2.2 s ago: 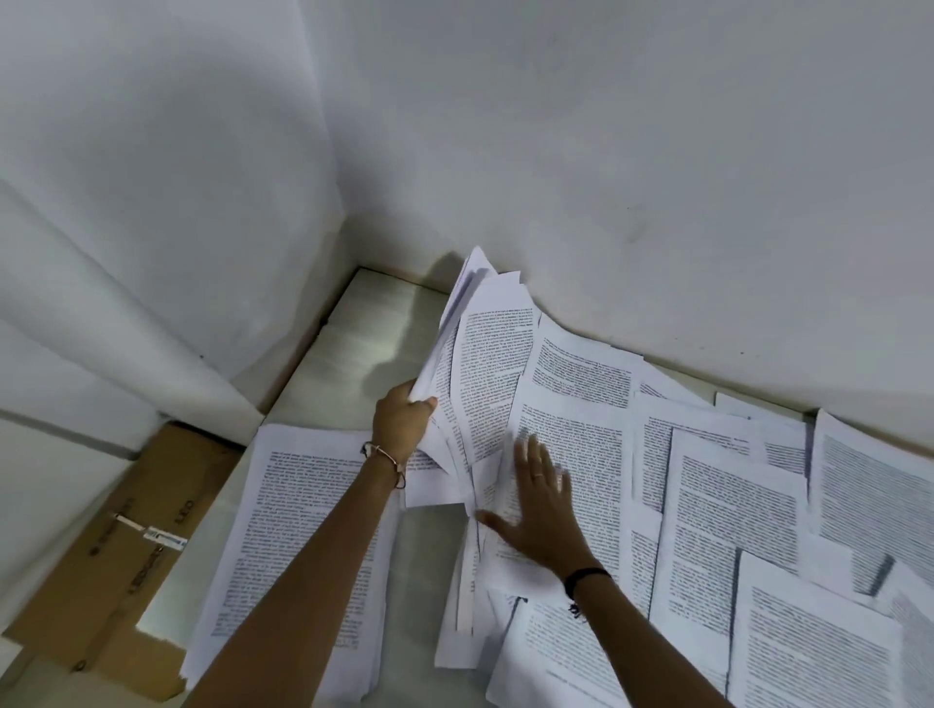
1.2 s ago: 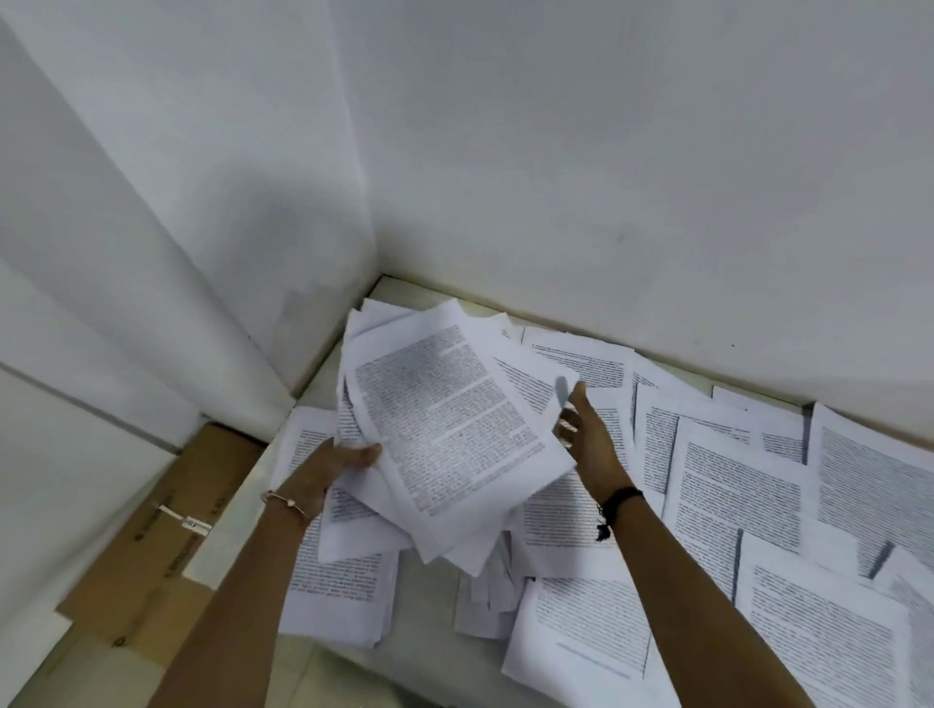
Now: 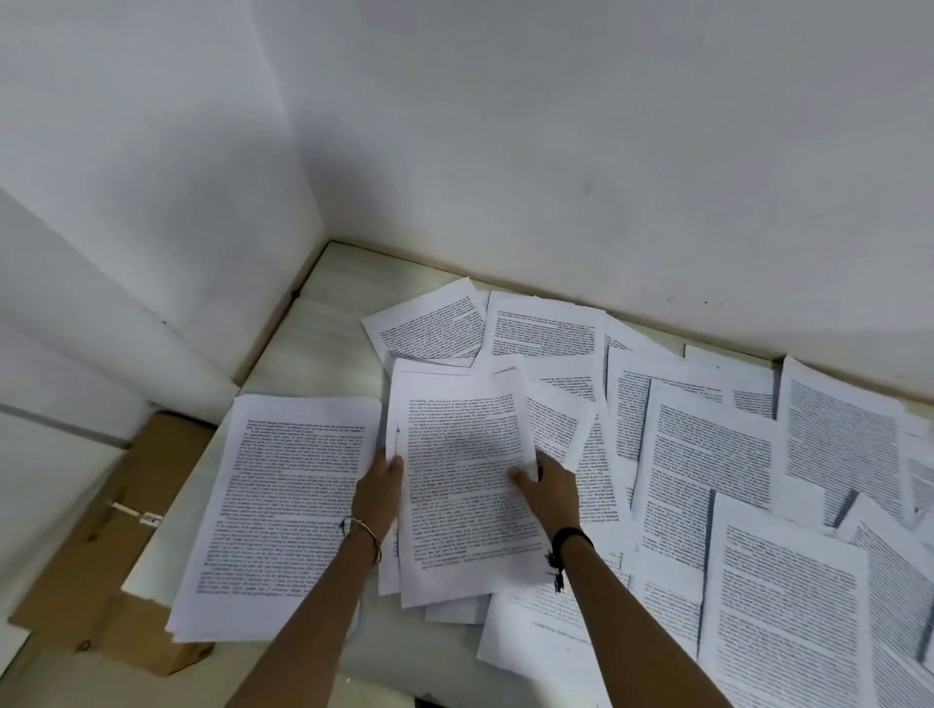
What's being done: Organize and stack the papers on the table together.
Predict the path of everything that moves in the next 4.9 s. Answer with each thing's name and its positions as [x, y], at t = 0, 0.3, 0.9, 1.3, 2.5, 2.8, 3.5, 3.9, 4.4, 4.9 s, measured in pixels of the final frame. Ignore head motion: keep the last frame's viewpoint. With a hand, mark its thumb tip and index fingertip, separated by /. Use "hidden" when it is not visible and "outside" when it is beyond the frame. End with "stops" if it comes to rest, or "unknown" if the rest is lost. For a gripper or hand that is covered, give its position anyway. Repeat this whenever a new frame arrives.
bundle of printed sheets: [464, 482] [501, 467] [482, 464] [460, 471] [404, 489] [415, 481] [312, 451] [338, 462] [314, 443] [356, 488]
single printed sheet: [591, 460] [591, 460] [591, 460] [591, 460] [498, 400] hidden hidden hidden hidden hidden
single printed sheet: [430, 330] [430, 330] [430, 330] [430, 330] [430, 330] [430, 330] [417, 324] [428, 310] [398, 348] [310, 425]
left hand: [398, 456]/[391, 438] [394, 440]/[394, 432] [395, 436]/[406, 447] [433, 448]/[408, 437] [362, 470]/[360, 465] [375, 448]/[384, 447] [249, 463]/[232, 456] [278, 466]/[273, 458] [261, 448]/[249, 446] [319, 460]/[324, 452]
right hand: [507, 468]/[519, 461] [559, 492]/[594, 489] [560, 471]/[552, 448] [510, 455]/[529, 421] [543, 426]/[542, 422] [472, 466]/[468, 441] [414, 427]/[443, 369] [480, 391]/[481, 372] [464, 369]/[468, 373] [350, 464]/[353, 428]

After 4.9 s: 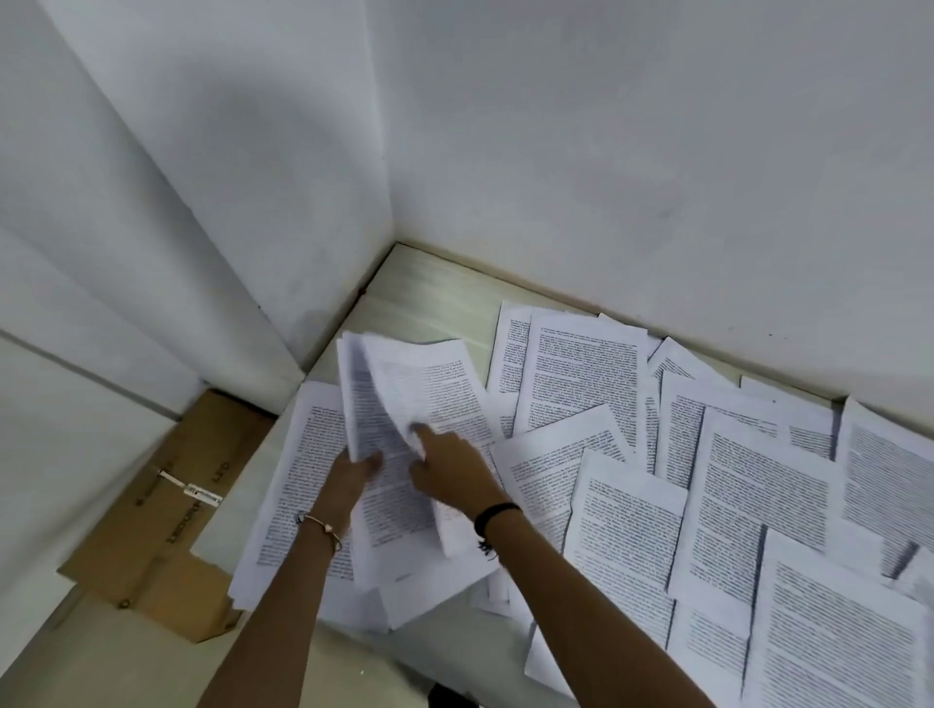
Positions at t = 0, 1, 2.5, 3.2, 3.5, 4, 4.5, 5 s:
bundle of printed sheets: [416, 482] [465, 500] [578, 516] [524, 484] [515, 478] [352, 493] [365, 491] hidden
thick stack of printed papers: [304, 496] [304, 496] [304, 496] [304, 496] [304, 496] [304, 496] [362, 499] [387, 441]
left hand: [383, 452]/[386, 444] [447, 487]/[445, 475] [487, 487]/[477, 486] [490, 514]/[482, 500] [463, 502]/[461, 468] [283, 520]/[278, 494] [298, 523]/[278, 487] [361, 465]/[347, 435]
right hand: [415, 458]/[417, 424] [527, 465]/[531, 451] [658, 536]/[648, 566] [592, 529]/[597, 562] [575, 488]/[572, 502] [417, 519]/[419, 501] [421, 526]/[423, 519] [468, 488]/[468, 466]

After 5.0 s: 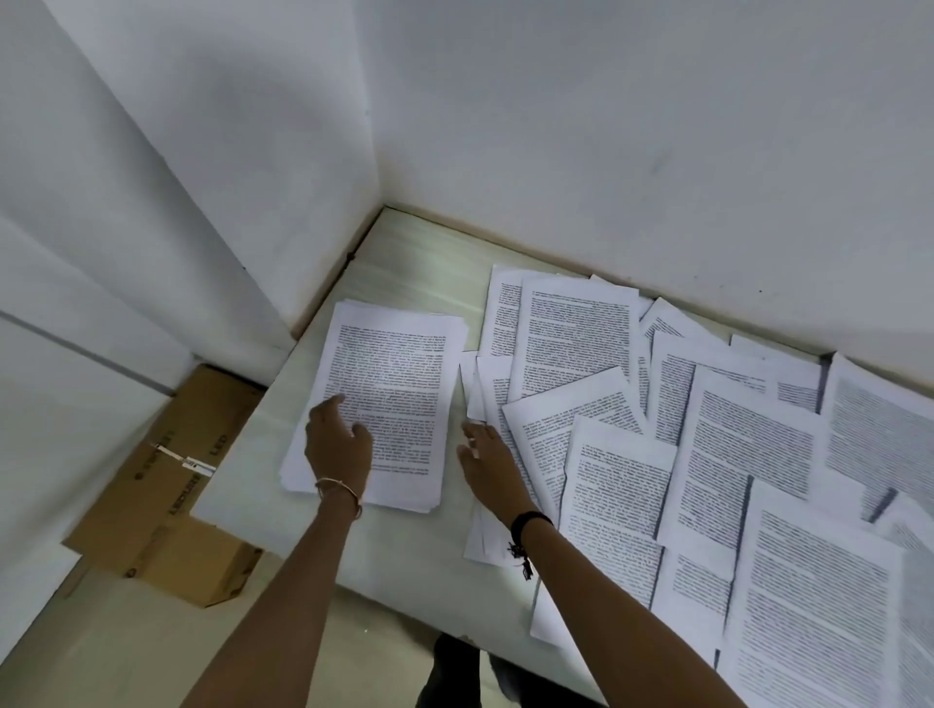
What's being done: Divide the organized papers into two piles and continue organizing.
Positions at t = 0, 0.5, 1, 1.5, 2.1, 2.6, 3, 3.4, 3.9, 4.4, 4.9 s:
bundle of printed sheets: hidden [609, 539] [619, 537] [652, 528] [686, 569] [657, 536] [597, 522] [603, 520] [578, 517] [584, 413] [541, 393]
single printed sheet: [741, 464] [741, 464] [686, 470] hidden hidden hidden hidden hidden hidden hidden hidden
single printed sheet: [810, 606] [810, 606] [810, 606] [805, 627] hidden hidden hidden hidden hidden hidden hidden
left hand: [357, 425]/[341, 396] [556, 497]/[558, 482] [589, 523]/[579, 500] [609, 540]/[594, 504] [625, 561]/[623, 529] [632, 559]/[626, 523] [581, 543]/[561, 523] [585, 529]/[546, 518] [556, 532]/[547, 512] [543, 416]/[536, 394] [511, 342]/[500, 341]
right hand: [463, 446]/[463, 425] [640, 545]/[676, 510] [676, 573]/[664, 529] [831, 616]/[886, 630] [774, 579]/[767, 580] [736, 543]/[754, 533] [665, 541]/[664, 508] [680, 527]/[685, 499] [638, 539]/[642, 490] [638, 437]/[644, 416] [600, 405]/[613, 363]

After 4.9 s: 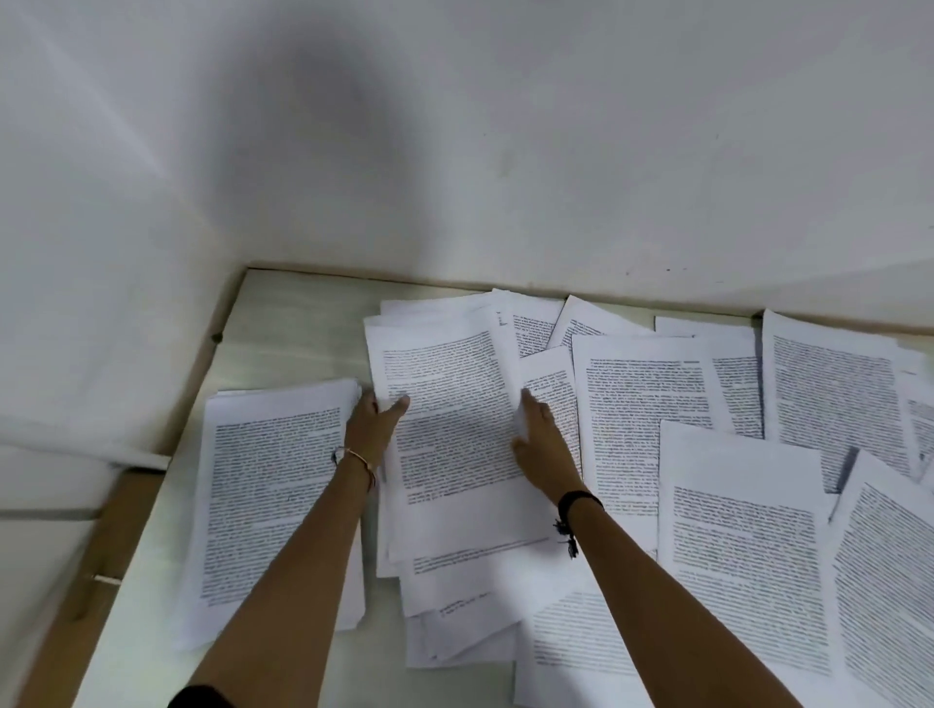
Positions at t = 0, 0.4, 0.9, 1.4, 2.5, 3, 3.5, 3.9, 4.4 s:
bundle of printed sheets: [455, 445] [453, 458] [493, 502] [472, 583] [476, 496] [529, 500] [519, 479] [506, 471] [506, 468]
left hand: [408, 397]/[400, 395] [385, 408]/[354, 399] [404, 533]/[380, 490] [424, 567]/[400, 535] [441, 501]/[435, 471] [458, 530]/[419, 502] [380, 424]/[369, 423] [398, 425]/[382, 440] [411, 455]/[406, 409]
right hand: [522, 442]/[528, 389] [523, 458]/[520, 422] [571, 488]/[568, 448] [543, 550]/[521, 493] [597, 506]/[595, 491] [644, 545]/[637, 517] [667, 541]/[677, 524] [601, 529]/[613, 513] [588, 484]/[635, 459]

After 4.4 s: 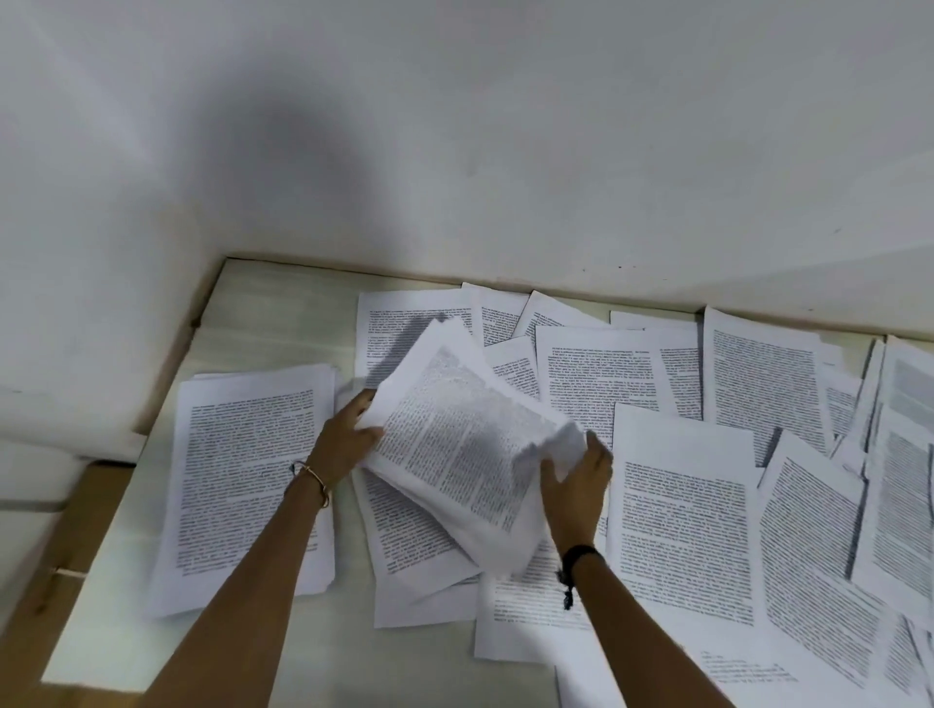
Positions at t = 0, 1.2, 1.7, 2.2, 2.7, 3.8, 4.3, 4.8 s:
bundle of printed sheets: [470, 442] [482, 449] [463, 462] [449, 435] [501, 453] [444, 461] [456, 446] [437, 482]
left hand: [383, 430]/[379, 388] [420, 466]/[420, 460] [407, 485]/[396, 474] [420, 475]/[408, 464] [405, 449]/[402, 454] [402, 506]/[380, 485] [456, 497]/[431, 472] [354, 492]/[354, 474]
right hand: [544, 456]/[587, 435] [549, 402]/[566, 389] [544, 479]/[536, 473] [553, 455]/[552, 455] [579, 472]/[592, 466] [528, 468]/[527, 462] [512, 496]/[509, 471] [518, 462]/[518, 463]

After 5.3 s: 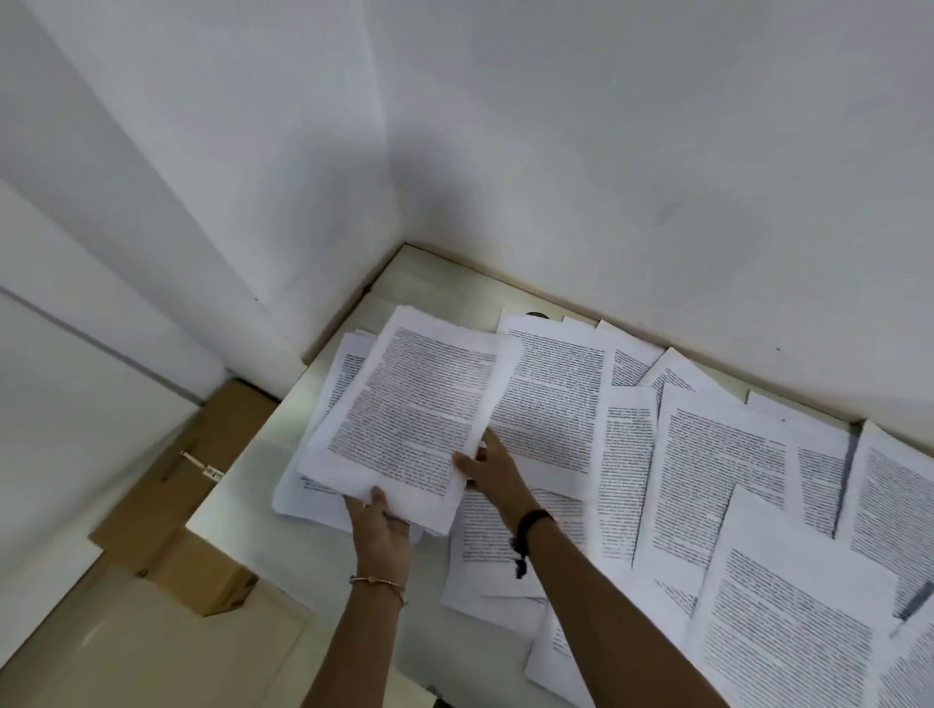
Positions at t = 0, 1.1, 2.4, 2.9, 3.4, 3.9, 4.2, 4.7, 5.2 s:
bundle of printed sheets: [552, 409] [542, 409] [553, 504] [614, 520] [596, 502] [555, 535] [584, 559] [568, 572] [561, 531]
left hand: [382, 484]/[361, 457] [412, 482]/[394, 472] [503, 488]/[491, 453] [567, 500]/[548, 483] [532, 496]/[519, 486] [484, 538]/[481, 514] [511, 553]/[512, 537] [513, 556]/[508, 543] [528, 540]/[520, 516]
right hand: [452, 456]/[463, 430] [524, 481]/[525, 464] [594, 535]/[618, 509] [663, 552]/[675, 534] [686, 550]/[687, 524] [651, 522]/[636, 494] [653, 556]/[663, 523] [635, 584]/[630, 558] [694, 576]/[677, 583]

